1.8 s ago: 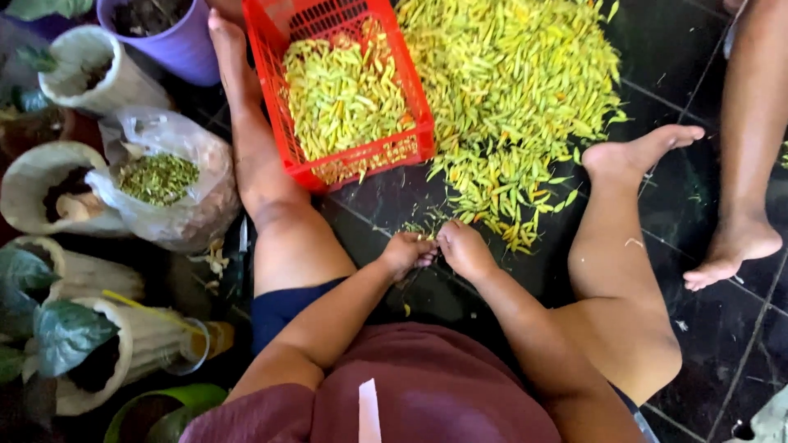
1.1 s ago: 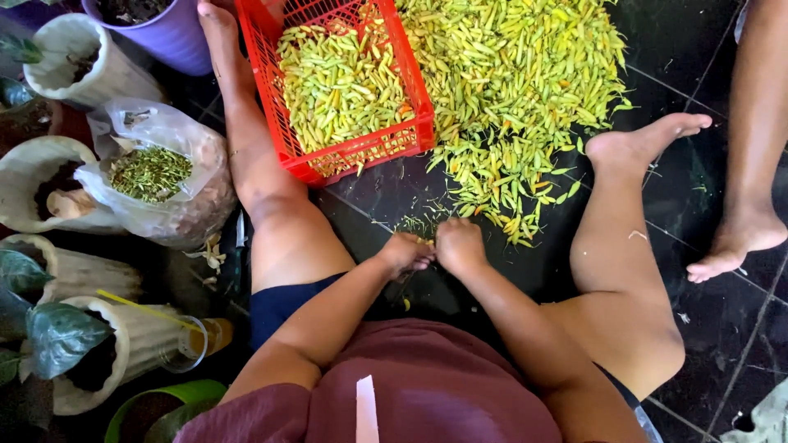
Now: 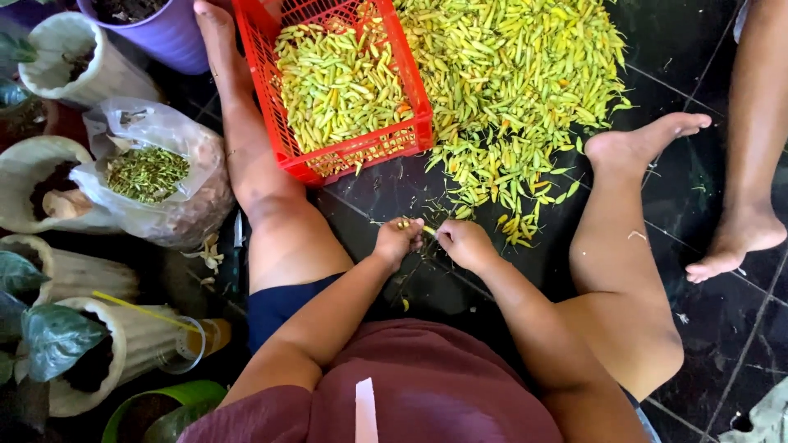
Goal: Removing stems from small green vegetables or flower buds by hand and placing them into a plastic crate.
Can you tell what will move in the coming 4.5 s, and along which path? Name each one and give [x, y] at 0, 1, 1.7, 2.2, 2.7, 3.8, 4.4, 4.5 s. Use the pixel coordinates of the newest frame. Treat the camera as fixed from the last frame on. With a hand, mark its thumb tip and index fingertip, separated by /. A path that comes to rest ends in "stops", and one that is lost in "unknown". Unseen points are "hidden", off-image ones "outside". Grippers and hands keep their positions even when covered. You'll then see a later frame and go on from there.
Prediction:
handful of small green chilies: [405, 226] [416, 229] [409, 235] [421, 235] [417, 241] [410, 242] [415, 233] [413, 230]
left hand: [421, 222]/[418, 225] [434, 233]/[434, 230] [412, 216]/[414, 222] [438, 244]/[432, 235] [428, 229]/[431, 224] [426, 230]/[428, 227] stops
right hand: [441, 237]/[442, 239] [437, 241]/[442, 237] [495, 219]/[497, 219] [440, 231]/[438, 233] [472, 229]/[479, 231] [488, 228]/[488, 238] [437, 246]/[443, 247] [444, 244]/[450, 246]

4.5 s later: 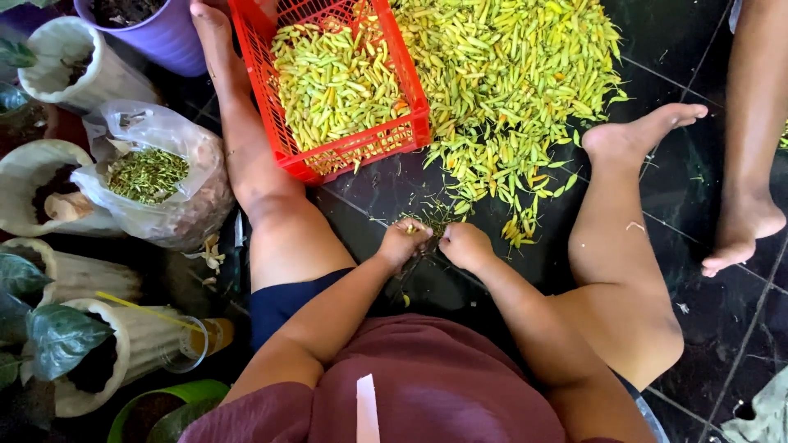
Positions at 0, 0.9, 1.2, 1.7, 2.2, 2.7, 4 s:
handful of small green chilies: [412, 229] [415, 227] [367, 142] hidden hidden hidden hidden
small bunch of yellow-green chilies: hidden hidden hidden [449, 215] [440, 247] [428, 244] [428, 243]
left hand: [430, 232]/[426, 232] [431, 227]/[428, 228] [385, 135]/[389, 136] [444, 221]/[437, 207] [438, 254]/[437, 252] [433, 245]/[439, 238] [444, 250]/[437, 242]
right hand: [443, 243]/[449, 245] [438, 238]/[447, 240] [508, 212]/[523, 208] [452, 221]/[452, 218] [441, 236]/[443, 243] [527, 217]/[537, 218] [450, 235]/[454, 234]

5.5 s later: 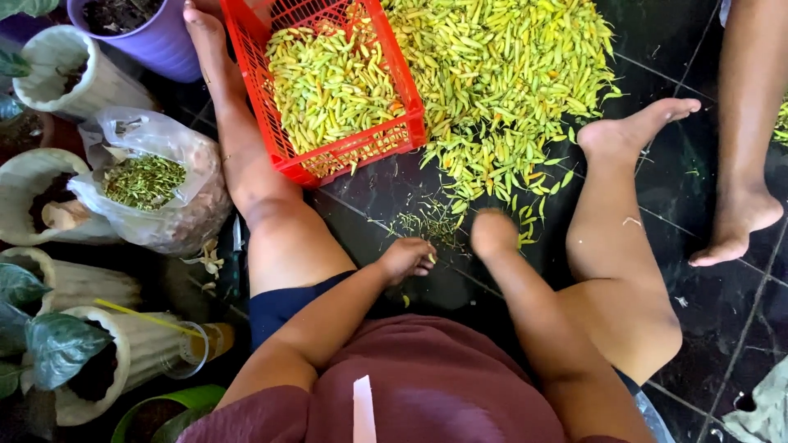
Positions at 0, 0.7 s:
right hand: [482, 218]/[484, 229] [429, 246]/[434, 244]

